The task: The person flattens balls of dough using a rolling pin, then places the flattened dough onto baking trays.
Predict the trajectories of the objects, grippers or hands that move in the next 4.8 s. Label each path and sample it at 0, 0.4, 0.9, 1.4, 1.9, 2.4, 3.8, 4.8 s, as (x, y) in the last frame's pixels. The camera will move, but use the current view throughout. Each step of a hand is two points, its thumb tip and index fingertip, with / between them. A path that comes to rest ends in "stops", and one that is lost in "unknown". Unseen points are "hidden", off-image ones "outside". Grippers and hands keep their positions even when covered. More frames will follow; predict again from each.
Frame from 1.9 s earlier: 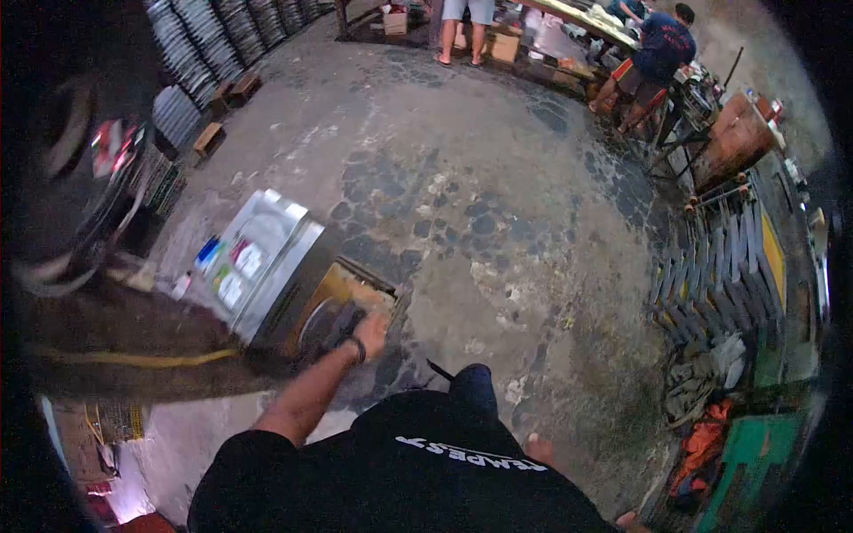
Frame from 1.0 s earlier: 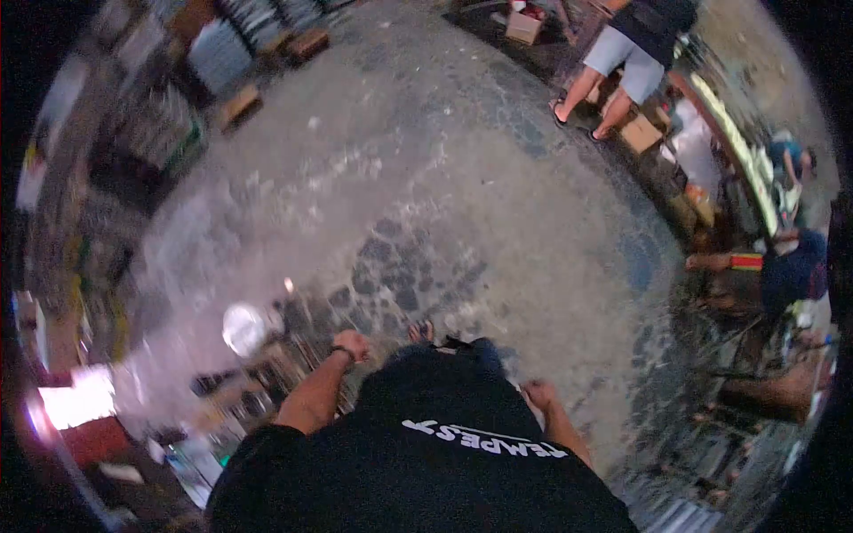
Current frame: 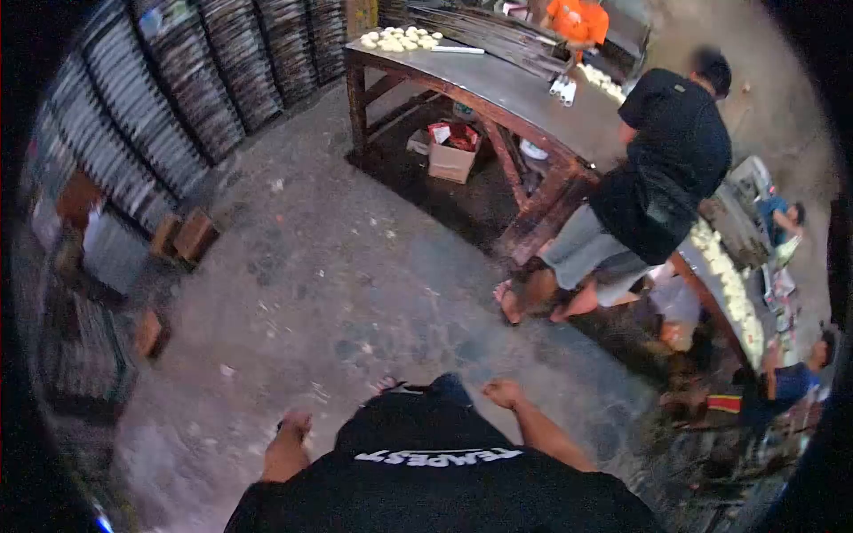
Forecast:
white rolling pin: (457, 49) (457, 49) (457, 49) (457, 49) (457, 49) (457, 55) (475, 80) (468, 68)
pale dough piece: hidden hidden (430, 31) (422, 33) (478, 57) (481, 63) (480, 73) (480, 73)
left hand: (309, 414)/(308, 421) (319, 237)/(318, 254) (377, 155)/(375, 163) (410, 35)/(411, 35) (474, 63)/(472, 61) (445, 55)/(445, 50) (462, 69)/(461, 64) (454, 56)/(458, 52)
right hand: (483, 388)/(488, 388) (521, 329)/(524, 332) (459, 57)/(457, 63) (425, 44)/(429, 46) (487, 71)/(491, 70) (480, 60)/(485, 61) (491, 65)/(492, 63) (487, 50)/(489, 49)

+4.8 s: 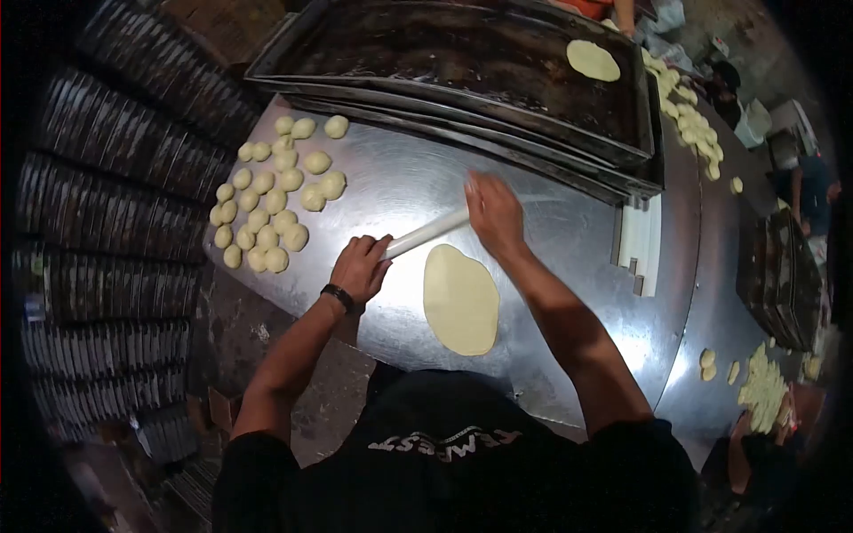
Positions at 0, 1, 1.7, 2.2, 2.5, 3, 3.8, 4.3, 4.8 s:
white rolling pin: (429, 232) (354, 194) (354, 194) (354, 194) (354, 194) (354, 194) (352, 177) (494, 241) (330, 185)
pale dough piece: (460, 298) (358, 99) (429, 77) (426, 64) stops
pale dough piece: (333, 184) (333, 184) (333, 184) (332, 185) (331, 185) (465, 267) (355, 137) (577, 343) (456, 276)
pale dough piece: (313, 197) (313, 197) (313, 197) (313, 197) (306, 200) (404, 255) (334, 251) (438, 292) (349, 240)
left hand: (387, 262)/(390, 235) (338, 51)/(353, 41) (444, 39)/(442, 37) (364, 24)/(361, 23) (291, 193)/(290, 171) (409, 245)/(416, 228) (337, 218)/(338, 189) (453, 289)/(445, 270) (337, 230)/(334, 228)
right hand: (461, 201)/(466, 180) (364, 83)/outside (446, 44)/(460, 19) (325, 166)/(331, 160) (329, 178)/(332, 166) (467, 254)/(485, 250) (389, 116)/(432, 96) (565, 342)/(576, 330) (480, 272)/(488, 267)

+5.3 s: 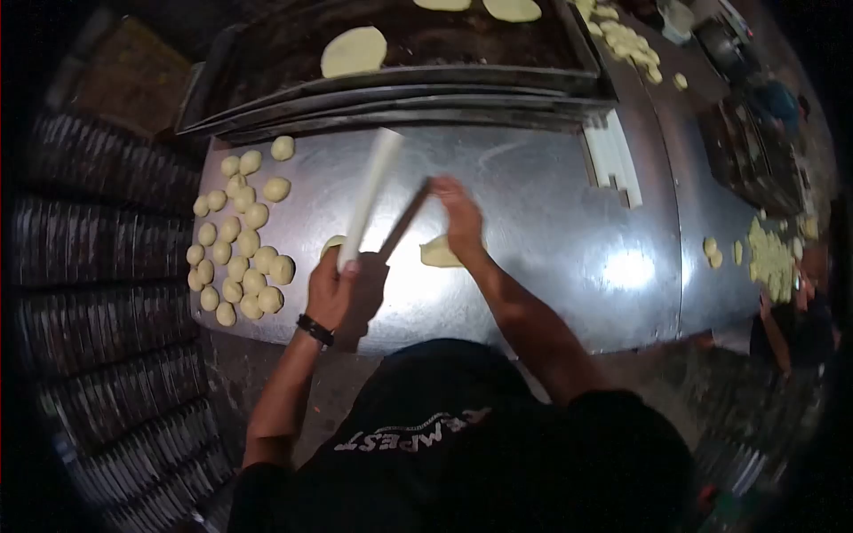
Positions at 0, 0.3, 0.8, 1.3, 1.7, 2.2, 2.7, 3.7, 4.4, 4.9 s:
white rolling pin: (368, 200) (463, 235) (446, 249) (439, 240) (487, 289) (412, 191) (384, 173) (380, 180) stops
pale dough piece: (444, 252) (451, 248) (451, 248) (451, 248) (451, 248) (451, 248) (445, 250) (211, 48) (237, 93) (237, 93)
pale dough piece: (283, 148) (283, 148) (283, 148) (283, 148) (283, 148) (283, 148) (283, 148) (283, 148) (280, 147) (368, 233)
left hand: (353, 260)/(352, 253) (431, 261)/(422, 230) (413, 253)/(394, 224) (413, 262)/(401, 239) (451, 318)/(450, 290) (380, 192)/(369, 168) (406, 225)/(395, 191) (205, 36)/(207, 35) (183, 76)/(197, 76) (348, 228)/(347, 220)
right hand: (445, 201)/(438, 190) (502, 216)/(503, 196) (471, 218)/(471, 189) (443, 181)/(438, 156) (532, 279)/(519, 259) (402, 135)/(400, 114) (430, 202)/(431, 203) (210, 40)/(216, 3) (278, 149)/(294, 144) (372, 225)/(371, 210)

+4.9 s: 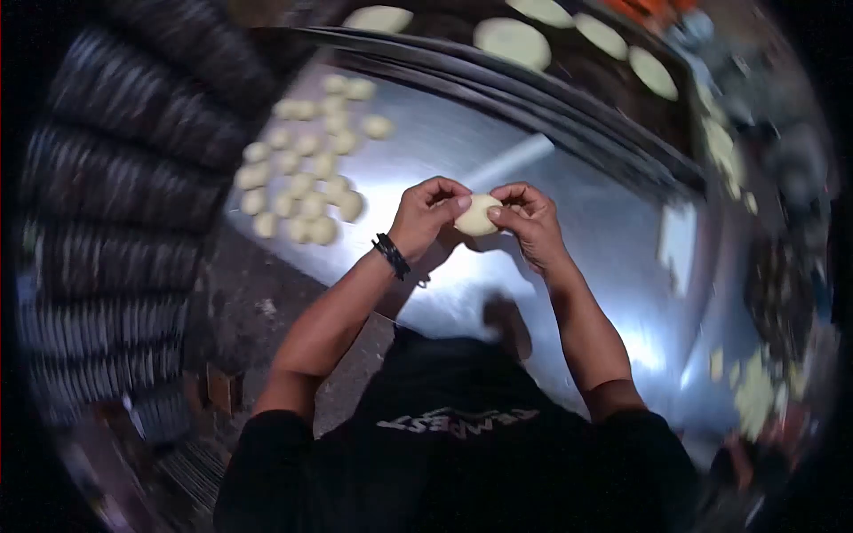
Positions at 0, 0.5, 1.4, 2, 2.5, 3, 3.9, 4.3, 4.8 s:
white rolling pin: (490, 171) (503, 171) (525, 283) (521, 256) (545, 319) (502, 215) (477, 182) stops
pale dough piece: (477, 215) (543, 279) (539, 274) (539, 274) (539, 274) (539, 274) (579, 297) (742, 110) (651, 130)
left hand: (462, 201)/(459, 193) (474, 196)/(467, 174) (505, 286)/(495, 249) (510, 276)/(500, 241) (494, 340)/(519, 319) (484, 192)/(476, 161) (575, 296)/(573, 285) (746, 98)/(731, 79) (658, 102)/(652, 93)
right hand: (490, 210)/(492, 196) (504, 239)/(513, 217) (564, 268)/(573, 240) (556, 219)/(558, 198) (591, 329)/(592, 313) (539, 159)/(549, 136) (622, 268)/(613, 261) (746, 120)/(768, 75) (671, 118)/(672, 90)

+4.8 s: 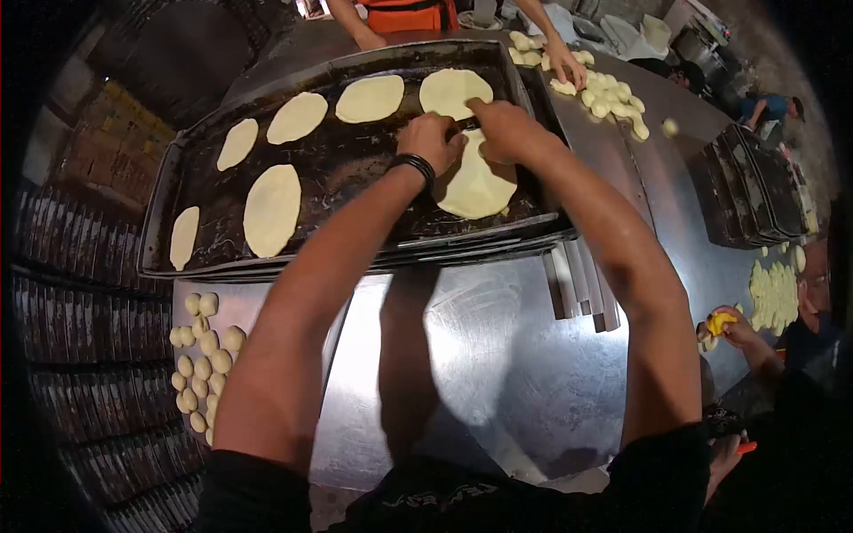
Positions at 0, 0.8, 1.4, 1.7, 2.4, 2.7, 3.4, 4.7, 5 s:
white rolling pin: (332, 344) (332, 344) (332, 344) (323, 337) (429, 430) (362, 372) (472, 446) (309, 340) (309, 340)
pale dough piece: (288, 414) (286, 421) (393, 440) (408, 422) (410, 426) (410, 426) (410, 426) (114, 233) (194, 214)
left hand: (462, 138)/(451, 130) (232, 432)/(237, 426) (360, 441)/(357, 429) (310, 388)/(296, 370) (404, 472)/(379, 448) (319, 380)/(294, 357) (428, 487)/(428, 471) (105, 236)/(105, 215) (176, 187)/(181, 186)
right hand: (490, 145)/(475, 104) (283, 416)/(277, 404) (389, 415)/(392, 397) (418, 381)/(415, 358) (463, 427)/(450, 407) (346, 325)/(340, 293) (505, 444)/(499, 429) (119, 246)/(87, 166) (181, 202)/(196, 139)

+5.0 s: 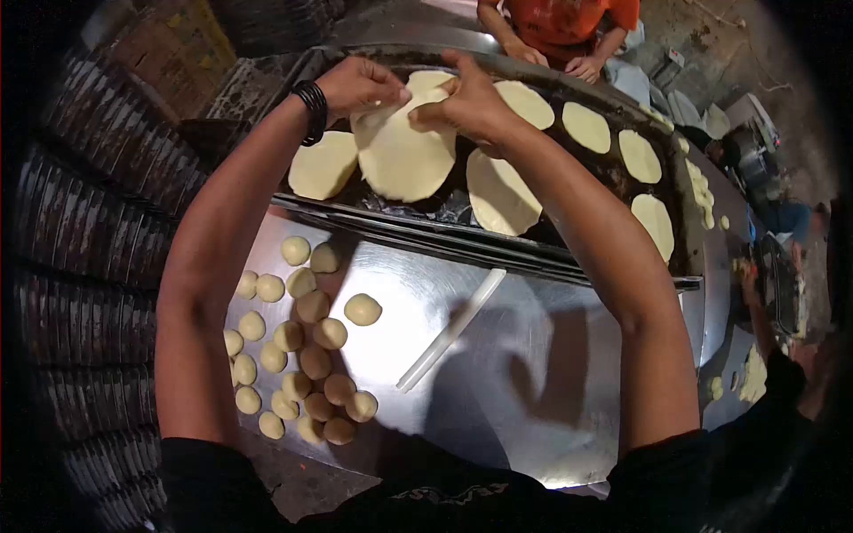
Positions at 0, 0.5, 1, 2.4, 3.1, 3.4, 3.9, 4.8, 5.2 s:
white rolling pin: (450, 329) (450, 329) (450, 329) (461, 321) (543, 430) (500, 362) (546, 435) (459, 361) (459, 361)
pale dough piece: (404, 144) (406, 172) (398, 168) (411, 165) stops
pale dough piece: (325, 257) (325, 257) (325, 257) (547, 427) (558, 431) (558, 431) (558, 431) (563, 443) (740, 379)
left hand: (409, 99)/(405, 101) (415, 121)/(412, 115) (381, 97)/(389, 84) (440, 370)/(431, 345) (521, 459)/(507, 435) (470, 345)/(450, 320) (528, 458)/(514, 438) (539, 435)/(537, 408) (730, 327)/(719, 301)
right hand: (415, 122)/(447, 63) (430, 137)/(433, 122) (398, 141)/(395, 137) (553, 372)/(564, 355) (575, 418)/(576, 401) (532, 310)/(540, 282) (577, 409)/(574, 390) (579, 403)/(575, 406) (745, 337)/(756, 280)

